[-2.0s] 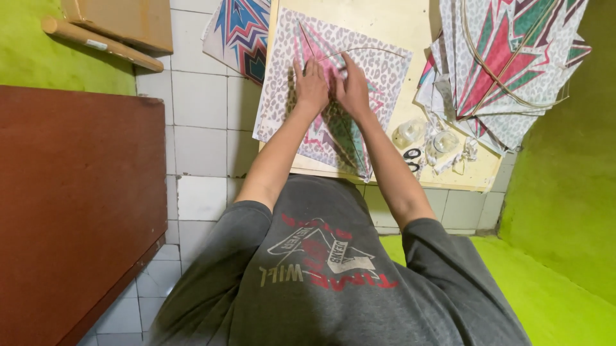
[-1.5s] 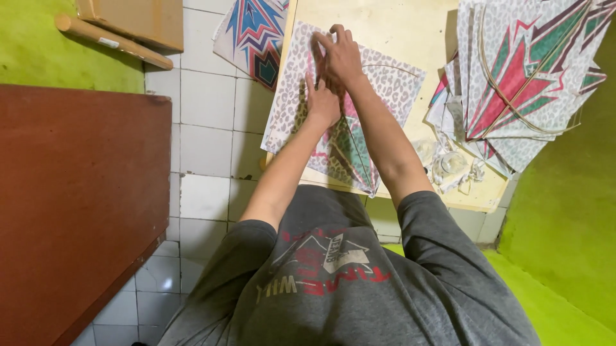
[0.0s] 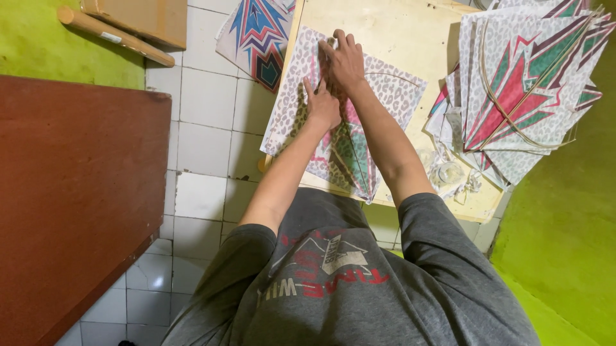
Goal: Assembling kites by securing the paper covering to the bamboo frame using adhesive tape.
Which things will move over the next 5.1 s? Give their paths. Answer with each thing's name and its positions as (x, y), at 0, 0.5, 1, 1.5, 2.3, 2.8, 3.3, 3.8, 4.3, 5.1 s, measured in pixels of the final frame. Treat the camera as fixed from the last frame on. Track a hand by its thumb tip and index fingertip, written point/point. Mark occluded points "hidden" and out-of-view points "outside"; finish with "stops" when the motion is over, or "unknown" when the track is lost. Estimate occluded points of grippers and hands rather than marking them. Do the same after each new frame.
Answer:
leopard-print paper kite with bamboo frame: (343, 113) (343, 112) (344, 113) (344, 114) (344, 114) (344, 118) (343, 128) (341, 130) (337, 137) (336, 135)
left hand: (332, 112)/(326, 118) (334, 110)/(328, 111) (333, 110)/(327, 114) (334, 111)/(327, 118) (333, 115)/(326, 117) (335, 116)/(326, 127) (333, 113)/(333, 93) (265, 138)/(255, 126) (247, 194)/(242, 190) (262, 164)/(258, 160)
right hand: (337, 52)/(323, 40) (327, 49)/(320, 39) (329, 51)/(322, 43) (331, 52)/(322, 40) (331, 47)/(325, 40) (342, 47)/(332, 37) (371, 119)/(375, 97) (359, 177)/(358, 160) (347, 161)/(341, 142) (345, 164)/(337, 144)

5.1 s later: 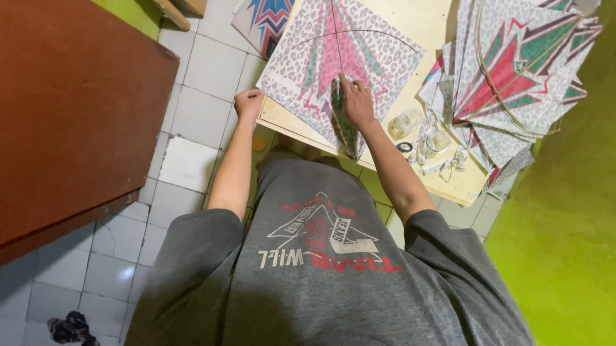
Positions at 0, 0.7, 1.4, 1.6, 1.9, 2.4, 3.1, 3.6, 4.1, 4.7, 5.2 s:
leopard-print paper kite with bamboo frame: (341, 67) (343, 62) (346, 59) (346, 61) (345, 60) (351, 51) (347, 52) (348, 45) (347, 48) (348, 51) (346, 58)
left hand: (265, 92)/(261, 89) (265, 85)/(259, 81) (267, 83)/(255, 75) (267, 82)/(255, 74) (266, 83)/(255, 75) (268, 56)/(256, 49) (263, 48)/(254, 46) (260, 52)/(251, 51) (255, 79)/(249, 75) (277, 90)/(273, 77) (344, 120)/(344, 104)
right hand: (346, 96)/(341, 70) (347, 90)/(348, 65) (353, 96)/(350, 71) (353, 94)/(351, 70) (352, 95)/(350, 70) (357, 84)/(355, 57) (353, 92)/(348, 68) (348, 86)/(343, 62) (347, 90)/(348, 66) (362, 89)/(370, 64) (376, 126)/(388, 107)

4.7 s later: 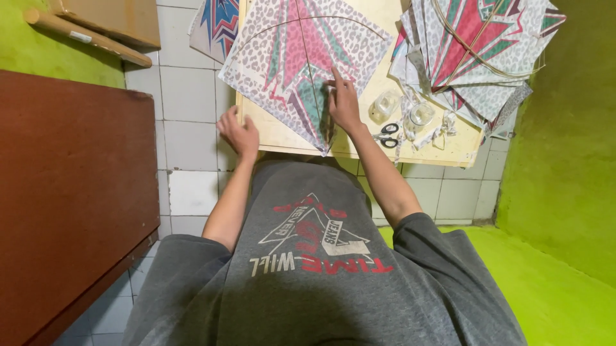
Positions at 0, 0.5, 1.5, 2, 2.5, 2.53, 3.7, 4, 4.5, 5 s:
leopard-print paper kite with bamboo frame: (306, 60) (307, 65) (299, 59) (297, 64) (295, 62) (295, 63) (294, 64) (295, 68) (296, 61) (295, 58)
left hand: (249, 119)/(241, 108) (324, 125)/(319, 110) (313, 120)/(318, 111) (330, 134)/(329, 113) (318, 150)/(315, 128) (317, 151)/(315, 129) (305, 158)/(304, 136) (262, 124)/(254, 112) (234, 83)/(231, 84) (227, 66)/(226, 71)
right hand: (332, 92)/(332, 67) (356, 124)/(362, 104) (383, 101)/(406, 74) (344, 114)/(347, 89) (337, 120)/(340, 93) (336, 121)/(339, 94) (319, 121)/(341, 92) (313, 128)/(338, 93) (311, 129)/(332, 96) (305, 132)/(329, 98)

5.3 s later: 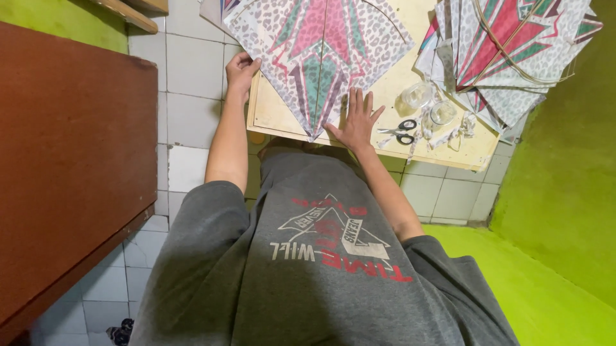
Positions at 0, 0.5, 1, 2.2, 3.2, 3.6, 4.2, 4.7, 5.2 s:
leopard-print paper kite with bamboo frame: (321, 42) (323, 44) (324, 49) (324, 45) (322, 38) (324, 39) (328, 38) (325, 41) (306, 56)
left hand: (261, 60)/(255, 55) (260, 61)/(256, 58) (272, 74)/(253, 64) (267, 65)/(249, 58) (231, 21)/(236, 23) (230, 25)/(239, 30) (322, 110)/(320, 101) (314, 105)/(314, 99) (277, 110)/(280, 101)
right hand: (323, 122)/(353, 89) (319, 128)/(351, 90) (318, 131)/(353, 93) (318, 131)/(356, 92) (318, 128)/(356, 89) (318, 128)/(356, 90) (330, 124)/(360, 90) (452, 97)/(413, 71) (436, 97)/(423, 70)

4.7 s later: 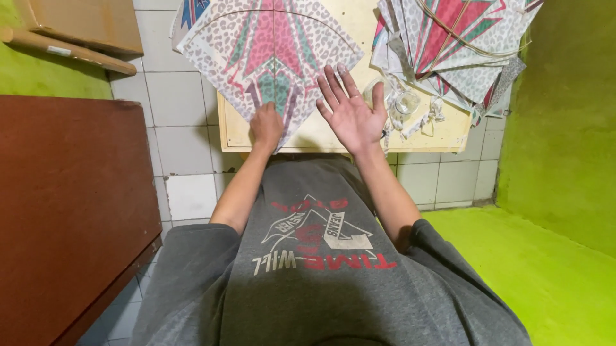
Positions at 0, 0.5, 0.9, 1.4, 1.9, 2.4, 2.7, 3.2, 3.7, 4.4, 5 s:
leopard-print paper kite with bamboo frame: (272, 52) (255, 70) (250, 67) stops
left hand: (276, 115)/(274, 109) (239, 126)/(239, 117) (285, 71)/(274, 43) (309, 58)/(274, 29) (310, 54)/(276, 31) (312, 56)/(278, 34) stops
right hand: (383, 84)/(340, 67) (364, 88)/(352, 64) (321, 92)/(328, 67) (318, 89)/(321, 59) (320, 87)/(319, 57) (324, 88)/(322, 62) (328, 91)/(325, 71) (324, 85)/(321, 63) (317, 77)/(317, 53) (314, 65)/(324, 33) (320, 83)/(320, 63)

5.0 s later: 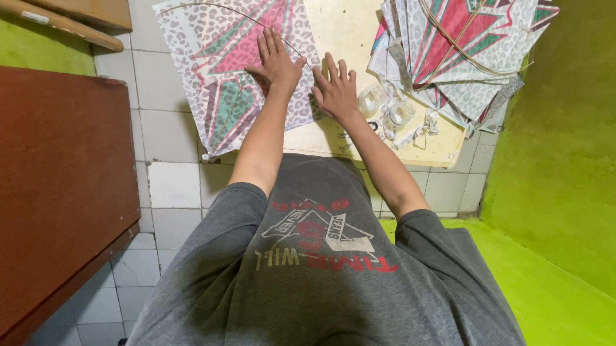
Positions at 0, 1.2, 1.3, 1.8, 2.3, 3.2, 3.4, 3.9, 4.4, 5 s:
clear plastic glue cup: (371, 99) (368, 106) (367, 102) (323, 136) (319, 151) (309, 127) (304, 116) (283, 142) (289, 127) (324, 115)
left hand: (305, 57)/(271, 30) (343, 118)/(342, 99) (335, 108)/(335, 95) (313, 93)/(339, 119) (289, 104)/(332, 130) (274, 64)/(316, 114) (281, 47)/(331, 102) (301, 59)/(286, 138) (284, 59)/(320, 80) (268, 82)/(311, 92)
right hand: (311, 86)/(314, 64) (356, 113)/(382, 79) (354, 112)/(382, 79) (315, 152)/(336, 136) (288, 168)/(316, 141) (266, 155)/(297, 134) (258, 156)/(290, 122) (252, 188)/(284, 130) (284, 135)/(303, 128) (290, 128)/(300, 106)

